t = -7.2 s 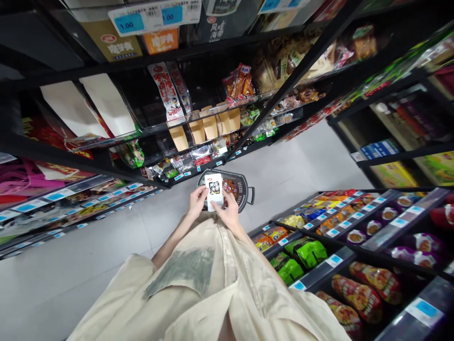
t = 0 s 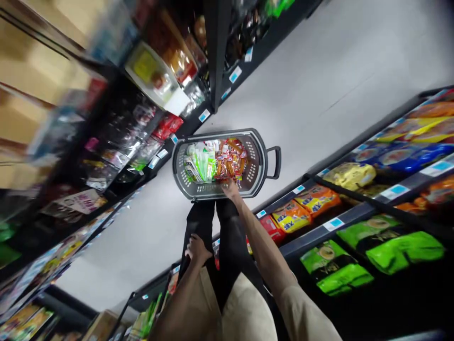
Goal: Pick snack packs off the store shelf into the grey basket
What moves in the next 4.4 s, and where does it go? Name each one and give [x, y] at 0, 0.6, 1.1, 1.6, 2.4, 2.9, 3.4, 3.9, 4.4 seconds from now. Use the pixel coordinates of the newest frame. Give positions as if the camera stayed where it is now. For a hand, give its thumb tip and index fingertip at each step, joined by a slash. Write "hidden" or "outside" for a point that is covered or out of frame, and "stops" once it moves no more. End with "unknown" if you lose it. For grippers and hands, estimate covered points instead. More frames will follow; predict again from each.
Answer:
slim orange snack packet: hidden [225, 172] [230, 263] outside hidden hidden hidden hidden hidden
left hand: [209, 256]/[194, 235] [211, 250]/[192, 235] [211, 277]/[211, 262] outside unknown
right hand: [222, 185]/[225, 178] [221, 175]/[222, 177] [223, 264]/[231, 263] outside unknown

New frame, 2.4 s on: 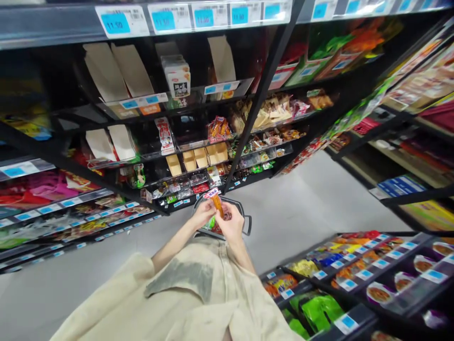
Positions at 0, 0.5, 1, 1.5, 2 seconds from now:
slim orange snack packet: [217, 202] [214, 196] [223, 194] [218, 192] [224, 177]
left hand: [218, 210]/[220, 202] [216, 204]/[215, 199] [221, 201]/[221, 196] [222, 200]/[223, 195] [228, 188]/[224, 186]
right hand: [220, 211]/[222, 203] [216, 211]/[218, 202] [219, 207]/[222, 200] [220, 209]/[225, 201] [232, 210]/[230, 207]

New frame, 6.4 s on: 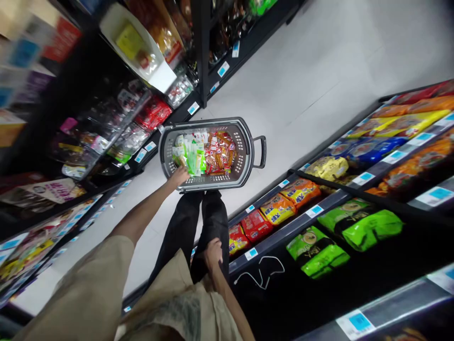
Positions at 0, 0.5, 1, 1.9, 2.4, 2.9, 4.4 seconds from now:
white seaweed snack pack: hidden [192, 241] [134, 318] hidden hidden hidden hidden
left hand: [185, 178]/[187, 181] [176, 261]/[188, 255] outside/[120, 304] unknown

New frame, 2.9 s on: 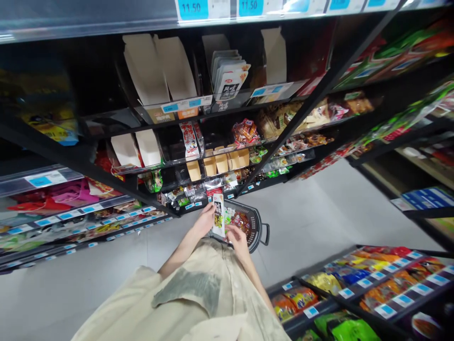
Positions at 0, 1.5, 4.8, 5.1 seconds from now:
white seaweed snack pack: [219, 215] [205, 56] hidden hidden
left hand: [218, 207]/[216, 207] [201, 55]/[204, 53] [211, 229]/[212, 232] [216, 221]/[217, 219]
right hand: [227, 232]/[223, 228] [233, 230]/[230, 229] [216, 273]/[231, 274] [216, 280]/[230, 279]

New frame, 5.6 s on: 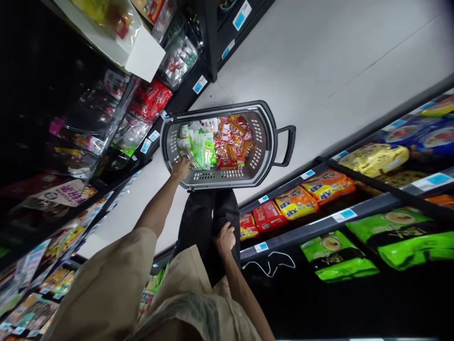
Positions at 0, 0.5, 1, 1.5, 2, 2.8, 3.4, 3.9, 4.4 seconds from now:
white seaweed snack pack: [187, 156] [188, 157] [204, 209] [172, 278] hidden hidden hidden hidden hidden
left hand: [187, 168]/[192, 159] [190, 169]/[188, 163] [204, 224]/[207, 211] unknown

